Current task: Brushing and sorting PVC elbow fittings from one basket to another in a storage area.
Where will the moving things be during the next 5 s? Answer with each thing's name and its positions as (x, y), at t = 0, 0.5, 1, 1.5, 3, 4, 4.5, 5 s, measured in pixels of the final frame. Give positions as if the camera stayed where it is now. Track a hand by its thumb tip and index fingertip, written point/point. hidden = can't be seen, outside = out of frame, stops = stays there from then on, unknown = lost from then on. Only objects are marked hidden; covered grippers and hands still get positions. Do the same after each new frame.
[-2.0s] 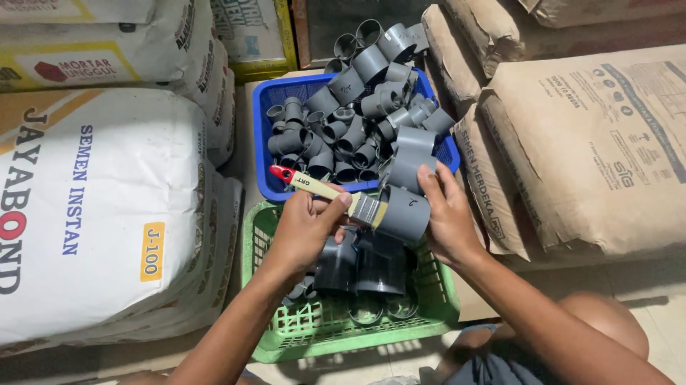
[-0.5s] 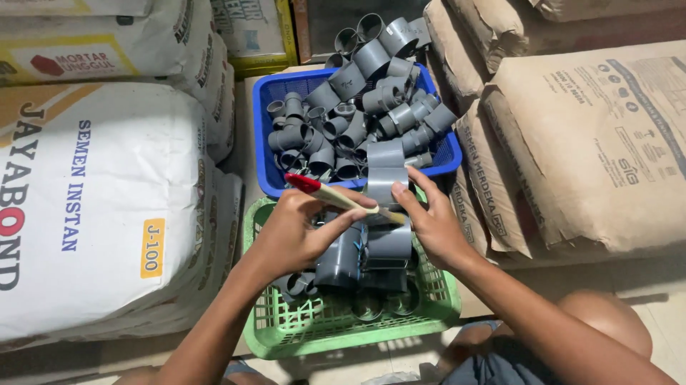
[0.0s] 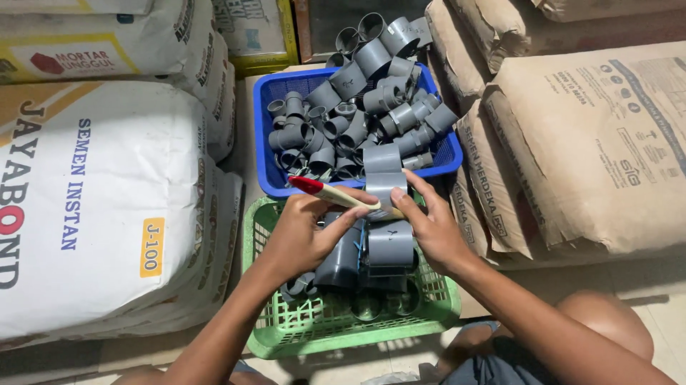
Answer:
cream paintbrush with red handle tip: (348, 199) (313, 178) (320, 185) (312, 180) (349, 208) (285, 166) (329, 193) (339, 200)
tied bundle of gray PVC fittings: (388, 206) (392, 208) (408, 195) (400, 208) (405, 203) (391, 220) stops
left hand: (368, 212)/(378, 202) (329, 187)/(337, 181) (336, 194)/(343, 185) (324, 186)/(336, 174) (360, 210)/(367, 199) (310, 168)/(316, 158) (347, 205)/(353, 195) (354, 214)/(367, 206)
right hand: (395, 192)/(403, 171) (405, 182)/(403, 162) (452, 156)/(417, 152) (431, 172)/(398, 176) (436, 163)/(408, 173) (410, 193)/(386, 187) (414, 176)/(384, 194) (408, 187)/(392, 192)

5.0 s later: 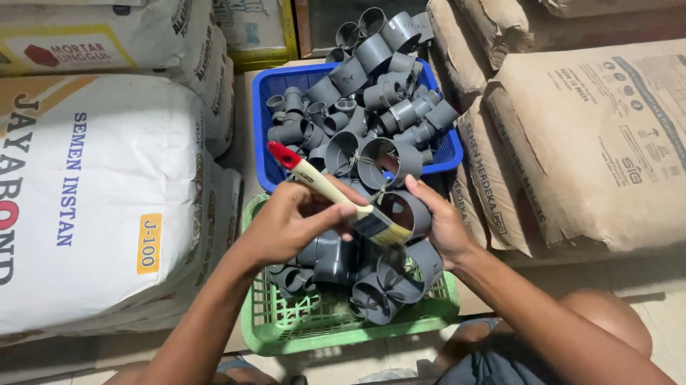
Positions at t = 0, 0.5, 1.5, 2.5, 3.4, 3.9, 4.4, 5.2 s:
cream paintbrush with red handle tip: (339, 197) (309, 169) (339, 197) (383, 200) (384, 194) (442, 161) (461, 161) (480, 190)
tied bundle of gray PVC fittings: (394, 219) (402, 210) (376, 231) (388, 221) (386, 226) (365, 249) (362, 245) (378, 246)
left hand: (354, 211)/(367, 203) (330, 176)/(338, 161) (358, 190)/(352, 204) (319, 182)/(316, 160) (371, 209)/(391, 203) (364, 199)/(375, 210) (334, 224)/(355, 213) (359, 247)/(361, 230)
right hand: (408, 184)/(392, 190) (416, 160)/(394, 171) (377, 208)/(383, 169) (400, 177)/(383, 196) (402, 175)/(393, 159) (449, 146)/(427, 153) (457, 163)/(446, 161) (484, 192)/(467, 192)

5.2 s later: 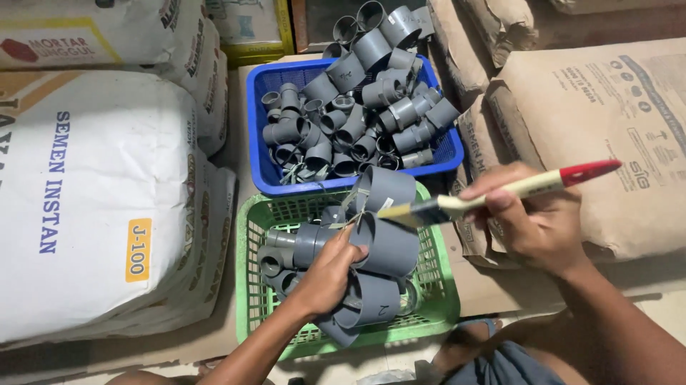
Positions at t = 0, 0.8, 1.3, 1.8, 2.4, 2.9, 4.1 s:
cream paintbrush with red handle tip: (488, 196) (469, 222) (448, 247) (428, 286) (461, 294) (429, 302) (469, 272)
tied bundle of gray PVC fittings: (377, 248) (342, 258) (336, 258) (322, 249) (326, 237) (333, 235) (366, 240)
left hand: (358, 250)/(360, 231) (327, 221)/(379, 228) (318, 224)/(368, 233) (303, 216)/(336, 223) (285, 217)/(317, 215) (291, 221)/(315, 207) (352, 229)/(343, 211)
right hand: (492, 198)/(474, 197) (468, 229)/(449, 219) (448, 255)/(427, 249) (412, 295)/(403, 286) (464, 311)/(435, 292) (418, 318)/(409, 309) (466, 277)/(444, 286)

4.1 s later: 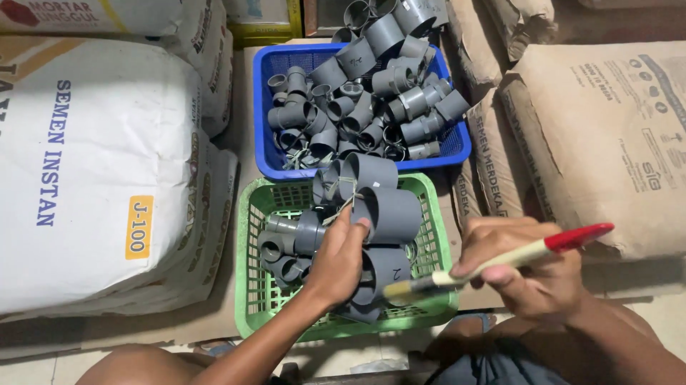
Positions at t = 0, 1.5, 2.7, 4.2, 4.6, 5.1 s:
cream paintbrush with red handle tip: (488, 265) (453, 258) (465, 230) (518, 224) (508, 186) (484, 235)
tied bundle of gray PVC fittings: (375, 230) (355, 227) (361, 222) (369, 224) (366, 225) (358, 228)
left hand: (363, 218)/(352, 200) (342, 210)/(343, 201) (380, 256)/(379, 233) (359, 222)/(369, 237) (353, 214)/(366, 225) (341, 205)/(328, 190)
right hand: (485, 270)/(459, 278) (450, 266)/(431, 268) (454, 247)/(443, 230) (548, 227)/(505, 227) (512, 190)/(499, 185) (481, 253)/(469, 237)

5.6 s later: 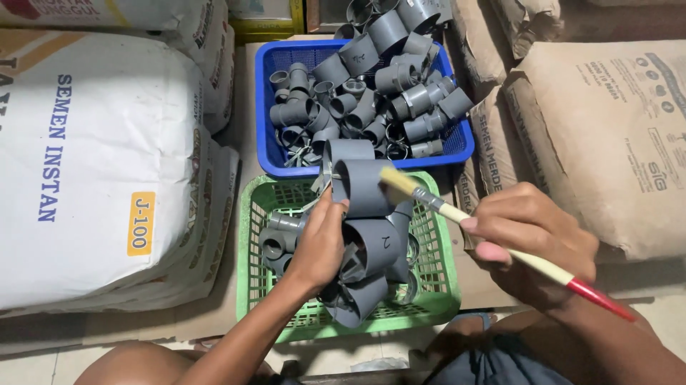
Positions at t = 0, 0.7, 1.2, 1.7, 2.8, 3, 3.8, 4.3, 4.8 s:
cream paintbrush with red handle tip: (488, 233) (477, 245) (477, 241) (473, 229) (493, 226) (475, 234) (493, 252) (453, 282) (452, 294)
tied bundle of gray PVC fittings: (361, 227) (352, 233) (355, 235) (345, 231) (331, 226) (324, 223) (326, 227) (339, 231) (337, 212)
left hand: (340, 201)/(333, 185) (318, 190)/(349, 181) (332, 191)/(355, 185) (326, 191)/(347, 189) (317, 190)/(354, 205) (306, 194)/(346, 202) (313, 197)/(353, 207) (336, 201)/(371, 205) (317, 184)/(333, 163)
right hand: (477, 253)/(470, 230) (472, 262)/(461, 249) (480, 252)/(461, 243) (473, 243)/(456, 228) (501, 220)/(478, 226) (477, 228)/(458, 232) (513, 264)/(480, 247) (431, 297)/(415, 274) (428, 310)/(426, 279)

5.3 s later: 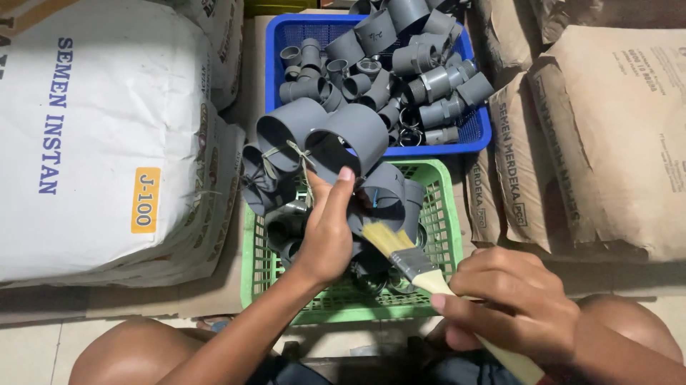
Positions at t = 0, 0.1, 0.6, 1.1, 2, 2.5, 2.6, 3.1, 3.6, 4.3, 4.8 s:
cream paintbrush with red handle tip: (461, 310) (465, 303) (526, 259) (531, 236) (485, 263) (488, 249) (483, 245) (496, 232) (484, 187) (548, 205) (467, 211)
tied bundle of gray PVC fittings: (332, 182) (332, 183) (358, 193) (387, 220) (376, 233) (380, 229) (373, 227) (380, 229) (383, 243) (356, 223) (347, 216)
left hand: (343, 172)/(308, 173) (346, 175)/(308, 176) (361, 186)/(334, 175) (376, 196)/(396, 165) (370, 191)/(414, 222) (377, 192)/(380, 199) (370, 188)/(406, 216) (379, 192)/(398, 201) (385, 208)/(398, 212) (330, 170)/(389, 204) (310, 163)/(384, 207)
right hand: (443, 327)/(437, 298) (449, 326)/(444, 294) (567, 276)/(512, 264) (559, 259)/(512, 231) (458, 270)/(446, 252) (458, 261)/(454, 230) (450, 259)/(448, 227) (460, 240)/(464, 220) (498, 169)/(469, 181) (566, 187)/(535, 206) (491, 182)/(466, 198)

